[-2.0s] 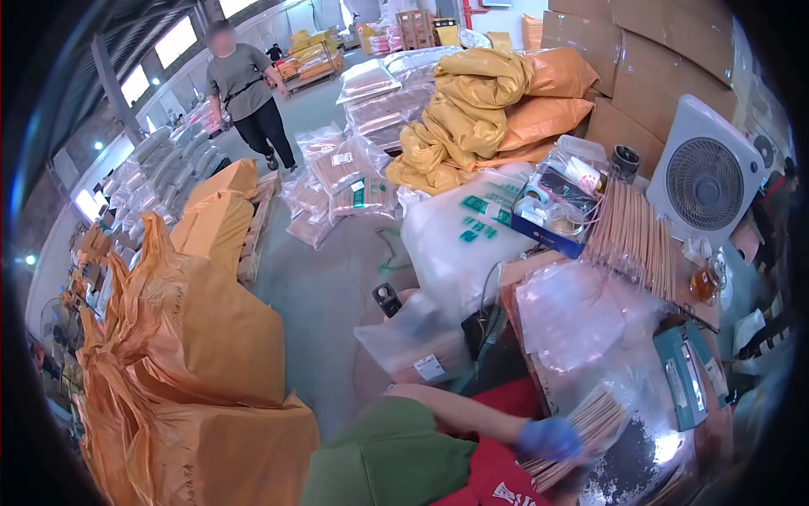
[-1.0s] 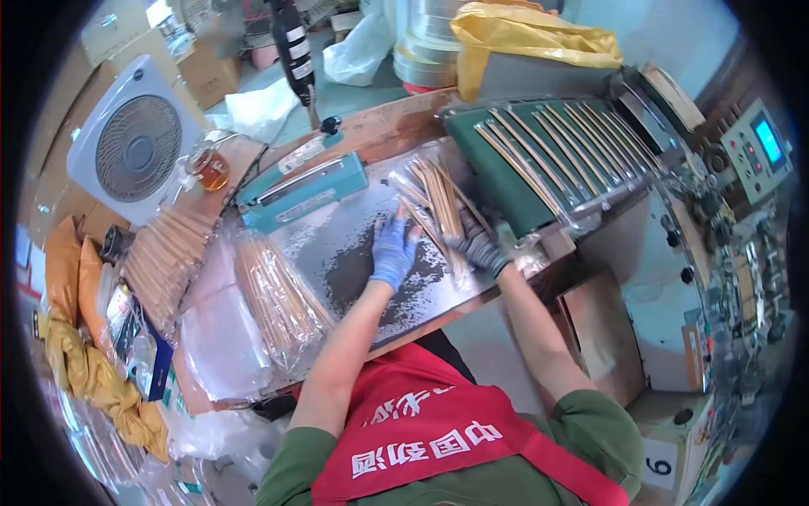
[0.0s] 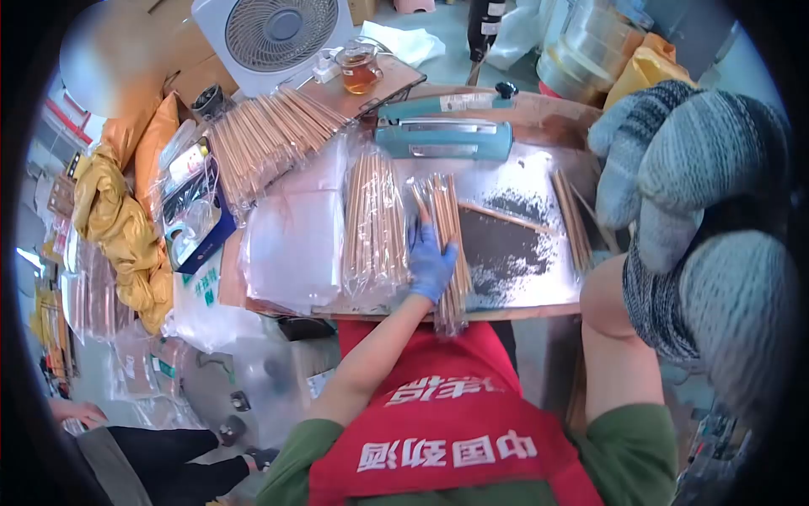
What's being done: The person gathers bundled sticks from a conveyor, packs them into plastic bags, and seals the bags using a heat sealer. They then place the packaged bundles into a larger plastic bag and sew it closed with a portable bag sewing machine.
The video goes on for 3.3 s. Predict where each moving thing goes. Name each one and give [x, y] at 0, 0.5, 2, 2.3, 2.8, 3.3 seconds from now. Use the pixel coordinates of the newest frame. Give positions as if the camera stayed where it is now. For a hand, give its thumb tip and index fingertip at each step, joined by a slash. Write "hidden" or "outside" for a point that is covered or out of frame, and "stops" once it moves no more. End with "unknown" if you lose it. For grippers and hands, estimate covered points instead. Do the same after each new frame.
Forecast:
bundle of wrapped sticks: [444, 247] [447, 250] [461, 252] [467, 244] [470, 277] [451, 185]
left hand: [455, 245]/[418, 214] [454, 244]/[423, 214] [457, 239]/[435, 210] [468, 231]/[441, 204] [479, 249]/[459, 228] [454, 225]/[419, 149]
right hand: [471, 228]/[466, 172] [497, 217]/[502, 192] [699, 217]/[708, 224] [591, 203]/[602, 196] [491, 242]/[478, 232] [455, 218]/[454, 159]

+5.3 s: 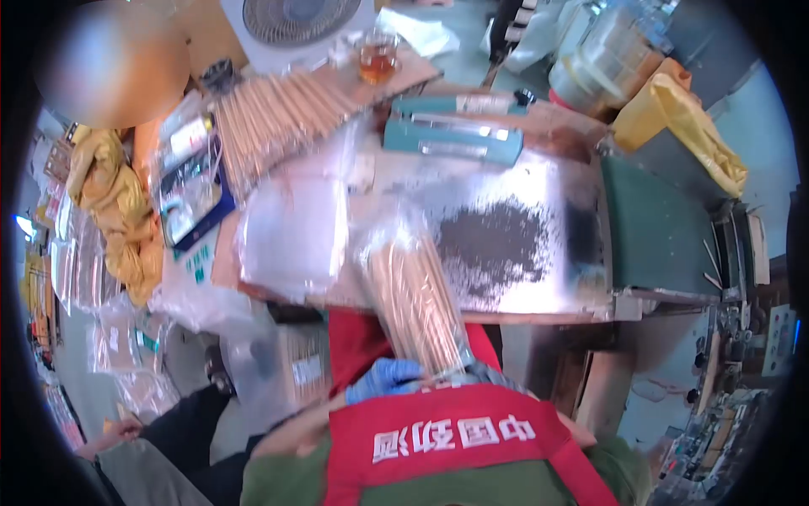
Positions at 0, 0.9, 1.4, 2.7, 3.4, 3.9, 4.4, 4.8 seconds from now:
clear bag of sticks: [415, 301] [400, 173] [429, 199] [415, 231] [460, 193] [445, 202] [448, 193] [420, 239]
left hand: [420, 383]/[429, 367] [303, 141]/[298, 141] [401, 254]/[390, 150] [441, 256]/[434, 214] [456, 130]/[470, 136] [441, 136]/[451, 141] [455, 140]/[459, 137] [288, 331]/[266, 325]
right hand: [438, 368]/[434, 354] [497, 140]/[488, 116] [521, 148]/[510, 136] [440, 263]/[439, 230] [491, 27]/[504, 34] [525, 108]/[527, 118] [484, 211]/[523, 168] [416, 278]/[414, 227]

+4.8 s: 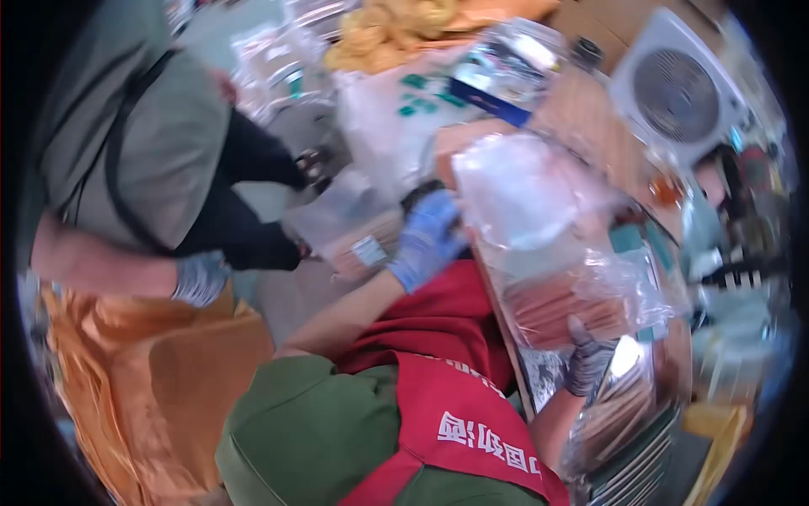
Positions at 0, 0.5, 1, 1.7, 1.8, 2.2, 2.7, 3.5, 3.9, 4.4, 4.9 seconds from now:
clear bag of sticks: [579, 304] [456, 159] [358, 133] [342, 231] [341, 226] hidden hidden hidden hidden hidden hidden
large labelled plastic bag: [348, 230] [346, 228] [358, 236] [351, 256] [352, 250] [306, 274] [314, 299] [298, 295] [303, 298] [301, 277] [292, 288]
portable bag sewing machine: hidden [316, 178] [316, 178] [316, 178] [316, 178] [316, 178] [307, 183] [319, 198] [307, 222] [293, 232] [281, 261]
left hand: [468, 229]/[465, 206] [280, 203]/[278, 208] [308, 228]/[303, 208] [301, 256]/[293, 249] [303, 253]/[296, 247] [253, 308]/[252, 311] [326, 256]/[324, 261] [328, 252]/[321, 246] [333, 255]/[332, 257] [281, 268]/[272, 256] [265, 293]/[259, 287]
right hand: [574, 320]/[604, 297] [485, 162]/[501, 141] [376, 156]/[381, 137] [360, 223]/[359, 215] [366, 222]/[365, 213] [342, 217]/[342, 211] [308, 199]/[315, 194] [325, 219]/[337, 210] [315, 238]/[324, 231] [305, 241]/[311, 238] [300, 258]/[293, 251]

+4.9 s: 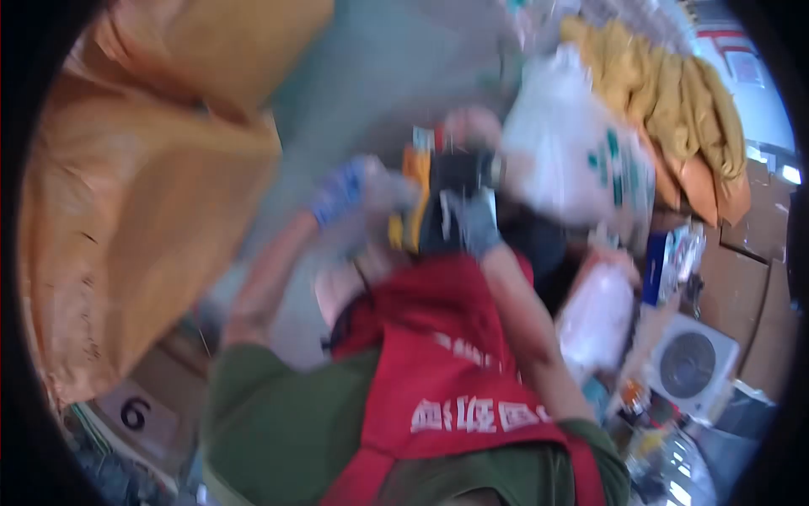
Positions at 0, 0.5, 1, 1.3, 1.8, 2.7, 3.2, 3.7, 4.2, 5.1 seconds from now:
large labelled plastic bag: [386, 196] [370, 210] [462, 206] [376, 252] [355, 200] hidden hidden [570, 65] stops
portable bag sewing machine: [442, 196] [405, 198] [386, 201] [409, 188] [508, 146] hidden hidden [533, 184] stops
bundle of wrapped sticks: hidden hidden hidden hidden hidden [502, 478] [509, 462] [536, 413] [536, 411] [561, 455]
left hand: [371, 191]/[367, 175] [360, 205]/[360, 200] [344, 231]/[348, 226] [359, 249]/[359, 258] [376, 162]/[369, 178] [521, 451]/[501, 442] [518, 457]/[526, 445] [559, 393]/[565, 371] [548, 406]/[570, 385] [562, 461]/[566, 454]
right hand: [447, 200]/[450, 188] [405, 199]/[408, 200] [393, 195]/[392, 201] [418, 174]/[418, 178] [492, 140]/[491, 141] [445, 498]/[447, 504] [510, 462]/[510, 466] [522, 438]/[528, 443] [542, 418]/[538, 423] [571, 457]/[570, 450]

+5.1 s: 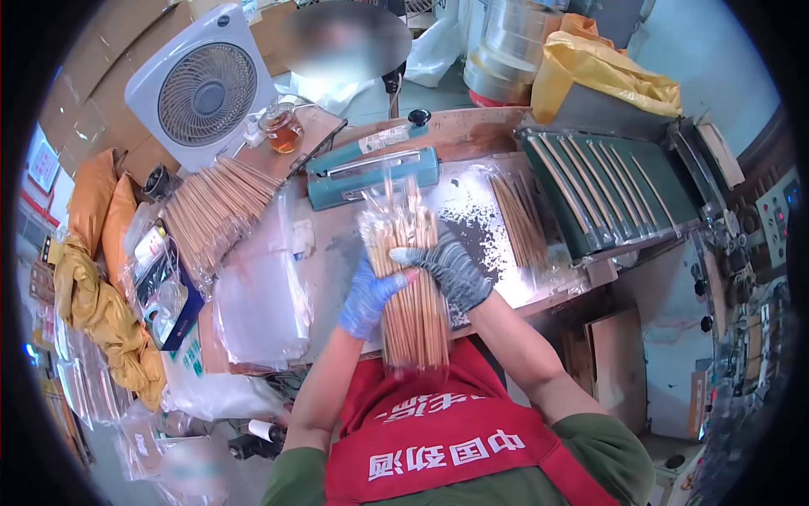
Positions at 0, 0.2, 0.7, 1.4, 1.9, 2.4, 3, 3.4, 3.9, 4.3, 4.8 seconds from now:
bundle of wrapped sticks: [407, 281] [389, 240] [388, 254] [394, 353] [400, 352] [406, 344] [412, 344] [361, 263] [350, 262] stops
clear plastic bag: hidden hidden hidden [260, 309] [298, 300] [251, 291] [390, 300] [358, 255] [349, 256] stops
small bundle of wrapped sticks: [520, 221] [520, 221] [520, 221] [520, 221] [520, 221] [520, 221] [520, 221] [511, 213] [436, 293] [438, 223] [445, 337]
left hand: [414, 276]/[408, 241] [398, 290]/[377, 226] [396, 291]/[363, 204] [290, 331]/[279, 322] [299, 304]/[309, 301] [222, 311]/[218, 310] [407, 362]/[412, 356] [382, 328]/[379, 324] [434, 285]/[429, 273] [441, 249]/[407, 216] [432, 348]/[419, 329]
right hand: [399, 256]/[401, 227] [395, 282]/[415, 195] [385, 290]/[406, 186] [369, 285]/[360, 288] [339, 299]/[336, 297] [357, 291]/[348, 280] [425, 325]/[408, 320] [496, 217]/[517, 204] [435, 274]/[444, 259] [406, 252]/[436, 196] [412, 281]/[409, 257]

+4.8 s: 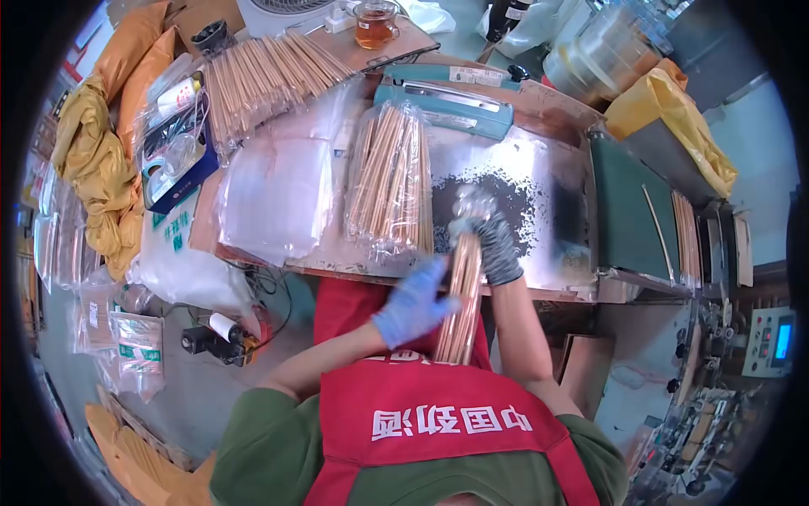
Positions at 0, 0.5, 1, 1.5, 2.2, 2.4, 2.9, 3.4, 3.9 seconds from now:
bundle of wrapped sticks: [389, 180] [402, 186] [438, 234] [433, 253] [439, 188] [443, 195] [434, 174] [432, 175] [426, 221]
clear plastic bag: [389, 177] [403, 183] [439, 226] [436, 239] [440, 179] [449, 174] [435, 165] [434, 168] [424, 210]
small bundle of wrapped sticks: [464, 288] [450, 300] hidden hidden hidden hidden hidden hidden hidden
left hand: [460, 293]/[451, 270] [401, 218]/[394, 204] [444, 288]/[437, 263] [494, 93]/[486, 89] [458, 170]/[459, 122] [464, 145]/[464, 133] [429, 100]/[433, 103] [427, 103]/[430, 107] [388, 176]/[372, 173]
right hand: [470, 217]/[470, 194] [445, 231]/[444, 226] [489, 230]/[481, 230] [501, 185]/[502, 164] [460, 171]/[463, 141] [480, 74]/[491, 67] [518, 56]/[525, 70] [520, 81]/[523, 94] [479, 179]/[478, 180]

